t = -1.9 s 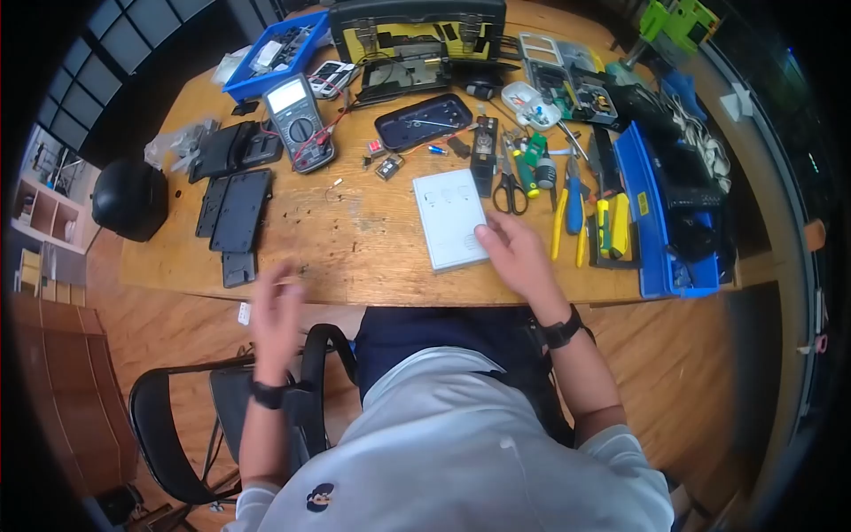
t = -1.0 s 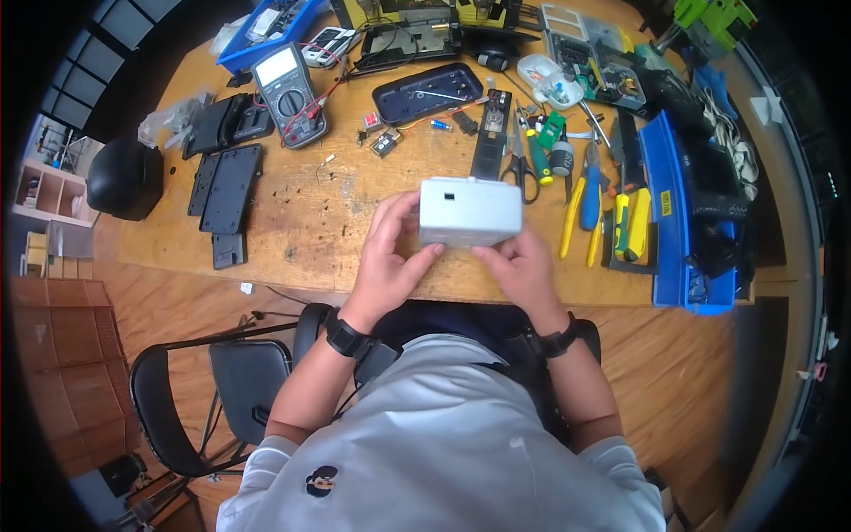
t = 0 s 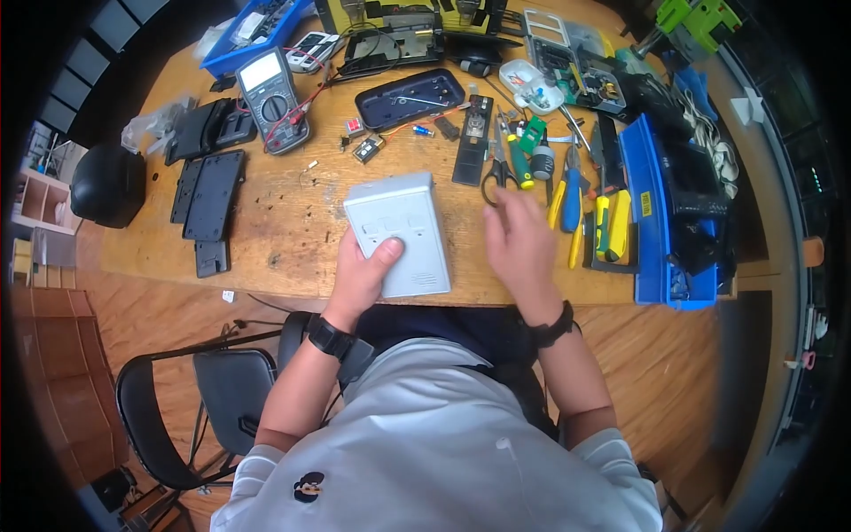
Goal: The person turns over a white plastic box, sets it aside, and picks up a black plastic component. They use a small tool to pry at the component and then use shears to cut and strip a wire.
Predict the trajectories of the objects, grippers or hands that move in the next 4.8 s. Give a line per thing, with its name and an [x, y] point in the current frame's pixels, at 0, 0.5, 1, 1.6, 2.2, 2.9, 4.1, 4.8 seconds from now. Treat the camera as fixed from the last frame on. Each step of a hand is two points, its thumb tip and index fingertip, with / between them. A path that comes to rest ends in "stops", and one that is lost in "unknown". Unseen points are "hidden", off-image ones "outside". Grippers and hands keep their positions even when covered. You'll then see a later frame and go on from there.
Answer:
white plastic box: [398, 235] [408, 243] [364, 236] [325, 229] [340, 232] [356, 245] [421, 248] [424, 245]
black-handled scissors: [500, 166] [496, 175] [501, 217] [487, 229] [494, 221] [500, 223] [511, 216] [511, 213]
left hand: [401, 244]/[397, 214] [406, 256]/[400, 218] [322, 218]/[374, 202] [313, 217]/[378, 212] [322, 221]/[382, 211] [329, 216]/[388, 215] [401, 266]/[404, 217] [397, 248]/[404, 216]
right hand: [490, 210]/[499, 191] [501, 195]/[510, 186] [497, 243]/[502, 202] [469, 254]/[478, 215] [474, 250]/[481, 210] [501, 242]/[508, 228] [507, 236]/[525, 234] [445, 245]/[449, 199]

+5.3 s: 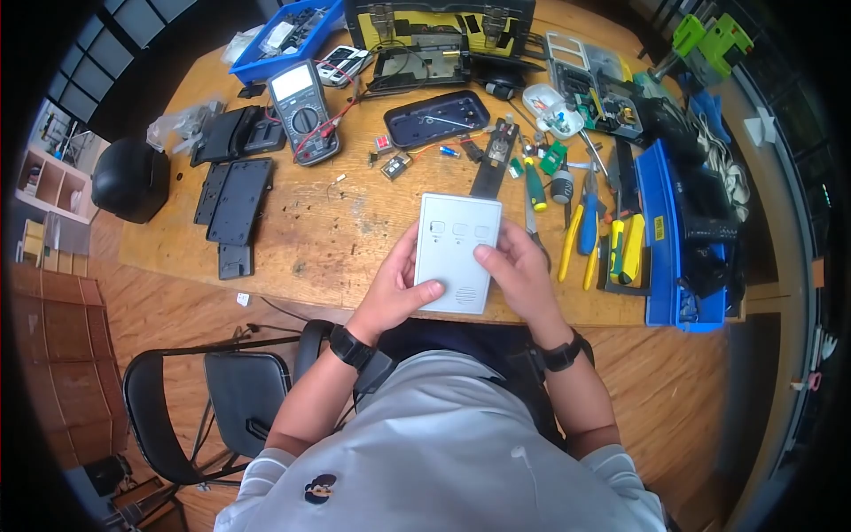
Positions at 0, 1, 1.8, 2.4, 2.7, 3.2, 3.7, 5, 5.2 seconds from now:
white plastic box: [456, 253] [399, 222] [168, 248] [172, 234] stops
large dark gray plastic cover: [241, 201] [241, 201] [241, 201] [241, 201] [241, 201] [247, 208] [316, 213] [374, 174] [364, 159]
left hand: [445, 285]/[428, 218] [379, 265]/[373, 216] [152, 270]/[162, 260] [160, 247]/[150, 256] [259, 230]/[207, 196] [257, 237]/[211, 201] [318, 265]/[283, 192] [347, 226]/[369, 196] [325, 214]/[350, 180]
right hand: [478, 249]/[479, 217] [475, 244]/[466, 228] [457, 262]/[455, 255] stops

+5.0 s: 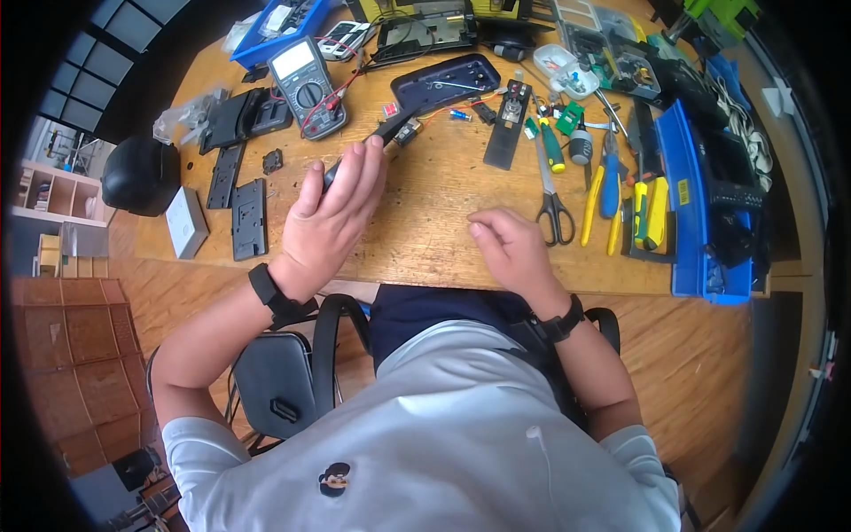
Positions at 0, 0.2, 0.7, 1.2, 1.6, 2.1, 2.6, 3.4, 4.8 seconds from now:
large dark gray plastic cover: [379, 138] [368, 124] [391, 198] [438, 201] [438, 203] [431, 216] [439, 214] stops
dark gray battery mounting plate: [249, 218] [249, 218] [249, 218] [249, 218] [249, 218] [249, 218] [245, 219] [316, 193] [347, 180]
dark gray notched mounting plate: [225, 176] [225, 176] [225, 176] [225, 176] [225, 176] [225, 176] [225, 176] [225, 176] [248, 184]
left hand: [354, 194]/[375, 161] [331, 183]/[354, 146] [382, 268]/[337, 180] [411, 251]/[352, 186] [414, 250]/[409, 218] [404, 249]/[398, 223] [266, 239]/[219, 236] [322, 234]/[284, 204] [250, 214]/[212, 189]
right hand: [476, 228]/[475, 222] [476, 228]/[475, 222] [476, 228]/[475, 217] [506, 202]/[501, 184] [509, 200]/[504, 180] [497, 209]/[493, 186] [500, 203]/[495, 185] [499, 223]/[506, 198] [495, 229]/[496, 214]

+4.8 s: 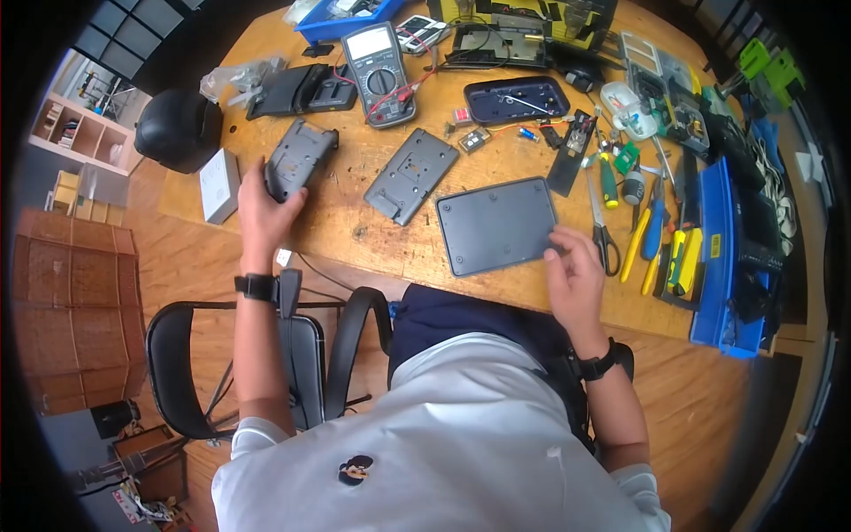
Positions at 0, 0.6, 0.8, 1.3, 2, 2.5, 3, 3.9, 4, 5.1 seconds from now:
dark gray notched mounting plate: [300, 160] [327, 170] [332, 183] [359, 168] stops
curved black plastic cover: [286, 92] [286, 92] [286, 92] [286, 92] [286, 92] [277, 92] [252, 119] [222, 147] stops
small black rectangular plastic component: hidden hidden hidden hidden hidden hidden hidden [259, 108] [259, 108] [266, 130]
left hand: [298, 190]/[261, 156] [330, 209]/[289, 168] [330, 214]/[289, 178] [362, 198]/[327, 166] [317, 120]/[307, 94] [282, 116]/[275, 116] [251, 148]/[244, 146] [217, 175]/[214, 158] [214, 166]/[208, 146] [269, 135]/[269, 132]

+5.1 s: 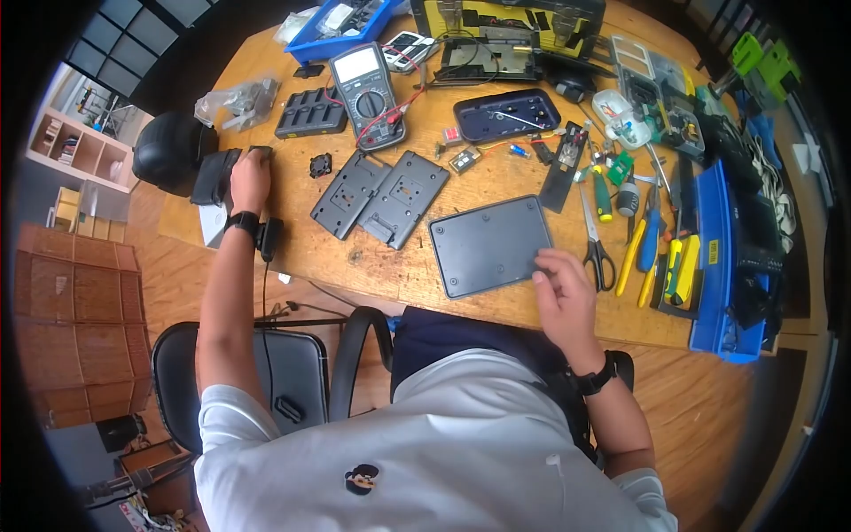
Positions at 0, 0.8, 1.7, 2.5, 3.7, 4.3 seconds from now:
small black rectangular plastic component: [261, 154] [402, 205] [526, 271] [530, 277] [526, 261] [527, 261]
left hand: [263, 160]/[263, 156] [375, 243]/[385, 230] [520, 315]/[509, 254] [510, 313]/[511, 267] [512, 302]/[501, 247] [511, 301]/[499, 251]

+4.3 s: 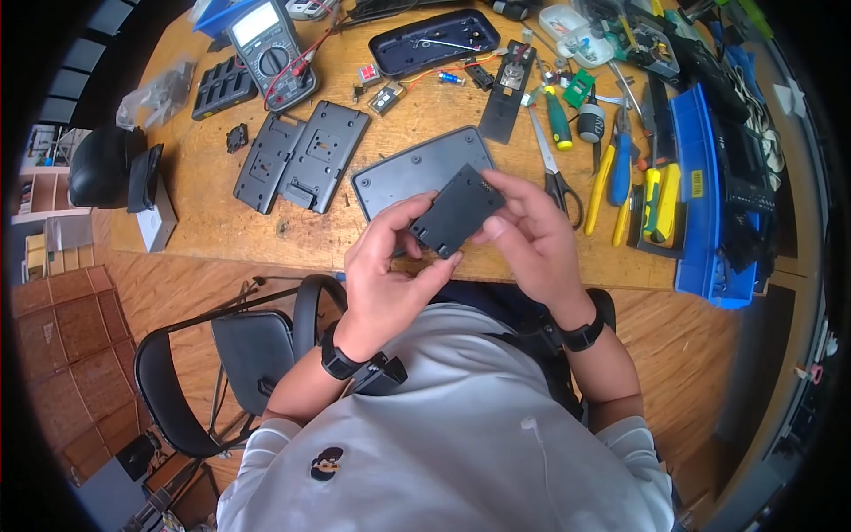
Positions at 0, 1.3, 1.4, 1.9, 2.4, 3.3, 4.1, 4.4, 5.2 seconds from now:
large dark gray plastic cover: [415, 176] [422, 174] [396, 162] [199, 169] [201, 167] [199, 176] stops
small black rectangular plastic component: [457, 211] [477, 209] [484, 205] [492, 206] [483, 211] [464, 136] [439, 90] stops
left hand: [451, 258]/[425, 201] [422, 241]/[383, 150] [398, 229]/[344, 142] [217, 188]/[174, 184] [218, 182]/[189, 186] [471, 112]/[485, 119] [444, 74]/[454, 73] [446, 75]/[458, 76] [446, 71]/[458, 69]
right hand: [490, 221]/[481, 176] [505, 209]/[495, 170] [511, 208]/[502, 169] [518, 211]/[513, 174] [504, 214]/[500, 180] [613, 70]/[610, 61] [636, 61]/[645, 65] [641, 16]/[648, 22] outside

